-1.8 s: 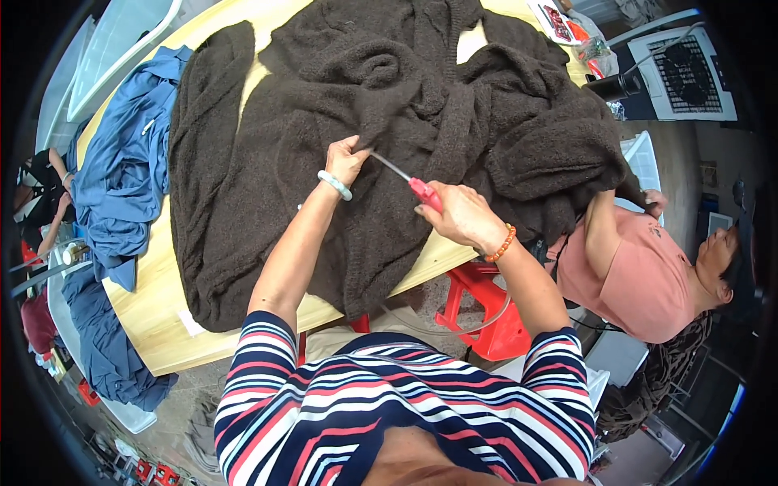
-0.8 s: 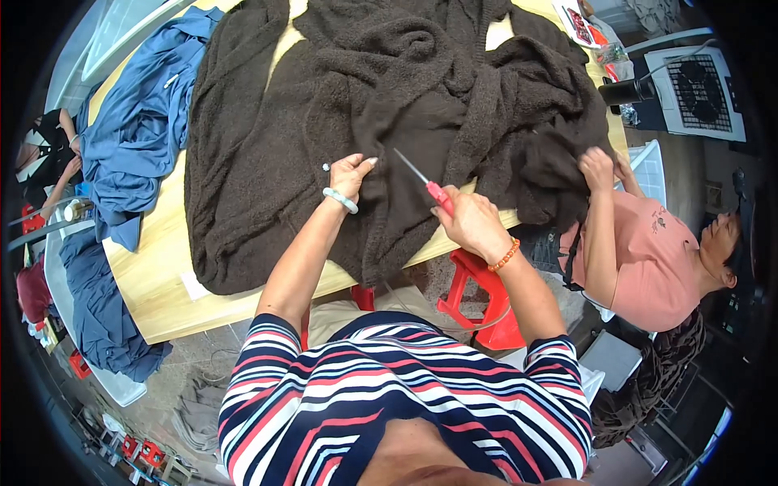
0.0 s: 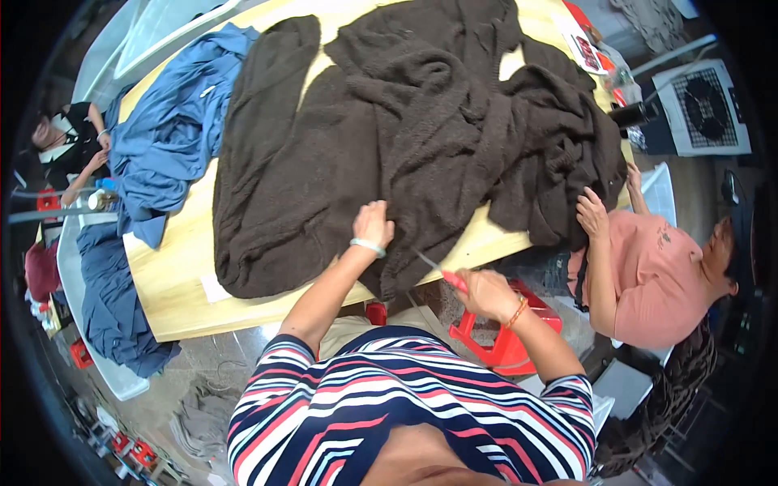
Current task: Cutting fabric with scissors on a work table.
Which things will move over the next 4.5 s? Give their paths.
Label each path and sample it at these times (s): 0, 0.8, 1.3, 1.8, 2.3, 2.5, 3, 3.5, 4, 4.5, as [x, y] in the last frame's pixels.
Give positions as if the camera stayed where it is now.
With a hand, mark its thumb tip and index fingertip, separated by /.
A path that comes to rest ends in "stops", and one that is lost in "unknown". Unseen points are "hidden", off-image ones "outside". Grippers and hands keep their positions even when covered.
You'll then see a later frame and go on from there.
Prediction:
red air blow gun with metal nozzle: [452, 279] [594, 186] [545, 212] [499, 187] [513, 205] [495, 206] [499, 216] [476, 203] [484, 213] [464, 207]
dark brown knit cardigan: [425, 140] [440, 66] [432, 66] [361, 123] [349, 123] [347, 106] [369, 131] [364, 139] stops
left hand: [391, 222]/[386, 204] [494, 177]/[498, 157] [408, 146]/[414, 118] [245, 254]/[246, 244] [291, 179]/[288, 159] [387, 118]/[370, 109] [418, 205]/[427, 185] [430, 174]/[433, 161] [444, 143]/[429, 129] [430, 139]/[421, 136]
right hand: [459, 290]/[465, 280] [586, 193]/[600, 176] [533, 217]/[550, 195] [492, 199]/[503, 177] [508, 214]/[515, 194] [492, 218]/[498, 192] [494, 228]/[501, 204] [474, 215]/[477, 199] [480, 222]/[484, 204] [467, 216]/[468, 204]

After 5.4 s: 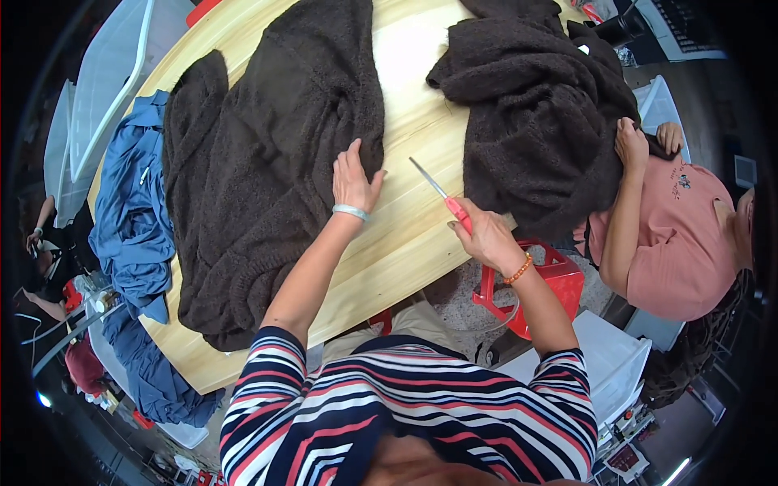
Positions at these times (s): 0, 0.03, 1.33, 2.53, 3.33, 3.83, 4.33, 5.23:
red air blow gun with metal nozzle: [456, 210] [451, 212] [441, 196] [240, 301] [443, 209] [372, 58] [396, 159] [374, 201]
dark brown knit cardigan: [292, 164] [288, 165] [301, 159] [256, 214] [263, 175] [329, 155] [320, 116] [330, 114]
left hand: [382, 167]/[359, 138] [376, 165]/[357, 141] [364, 176]/[354, 140] [252, 315]/[241, 308] [328, 310]/[315, 258] [304, 253]/[279, 240] [319, 164]/[316, 130] [319, 148]/[317, 142]
right hand: [454, 222]/[456, 201] [450, 226]/[451, 204] [438, 212]/[437, 191] [252, 299]/[242, 294] [403, 256]/[388, 196] [369, 80]/[374, 57] [392, 177]/[397, 148] [374, 215]/[385, 199]

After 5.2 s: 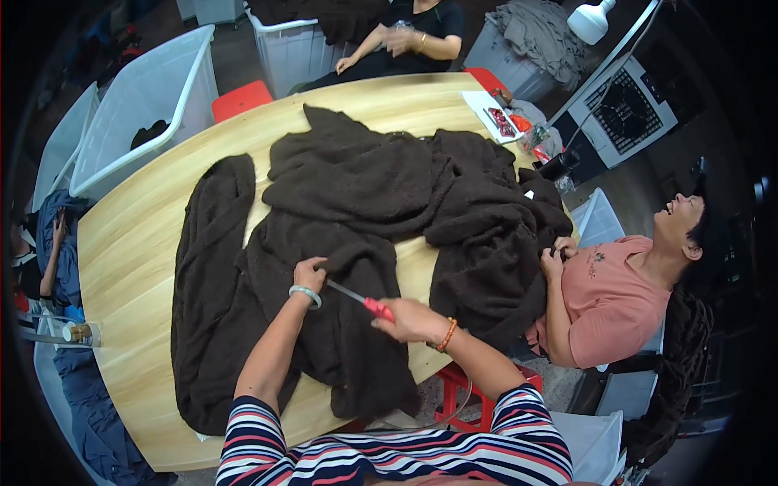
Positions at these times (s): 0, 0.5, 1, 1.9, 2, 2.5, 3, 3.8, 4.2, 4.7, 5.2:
red air blow gun with metal nozzle: [378, 309] [378, 320] [385, 341] [376, 311] [383, 307] [401, 344] [599, 289] [479, 265] [412, 274] [357, 251] [447, 243]
dark brown knit cardigan: [340, 237] [337, 278] [339, 290] [334, 268] [339, 269] [341, 278] [467, 233] [342, 264] [350, 289] [352, 296] [352, 308]
left hand: [325, 264]/[322, 259] [315, 277]/[314, 278] [320, 301]/[317, 292] [331, 259]/[322, 263] [330, 272]/[319, 275] [374, 326]/[341, 299] [570, 234]/[564, 218] [356, 334]/[360, 293] [314, 282]/[299, 254] [290, 322]/[282, 288] [371, 314]/[361, 285]
right hand: [379, 318]/[385, 308] [379, 333]/[379, 317] [383, 354]/[383, 337] [380, 317]/[382, 302] [386, 317]/[387, 303] [402, 354]/[400, 339] [572, 291]/[578, 276] [470, 270]/[476, 257] [418, 284]/[421, 261] [358, 277]/[357, 257] [431, 258]/[433, 240]

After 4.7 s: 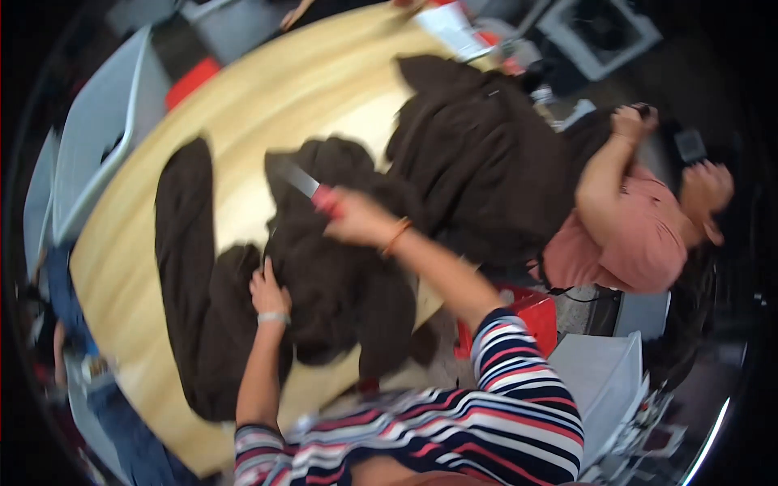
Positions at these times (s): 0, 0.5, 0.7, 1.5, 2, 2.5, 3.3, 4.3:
red air blow gun with metal nozzle: [326, 200] [422, 172] [428, 159] [400, 154] [413, 205] [411, 219] [408, 266] [438, 204]
dark brown knit cardigan: [340, 249] [341, 261] [337, 257] [339, 258] [333, 261] [333, 261] [333, 261] [322, 259]
left hand: [282, 291]/[264, 259] [355, 264]/[337, 235] [322, 237]/[319, 228] [321, 239]/[312, 221] [376, 218]/[373, 195] [355, 240]/[347, 215] [335, 271]/[323, 249] [346, 253]/[346, 239]
right hand: [332, 227]/[328, 206] [408, 191]/[407, 171] [407, 177]/[403, 157] [394, 164]/[395, 147] [411, 220]/[417, 211] [408, 234]/[414, 226] [404, 284]/[404, 267] [427, 216]/[426, 198]

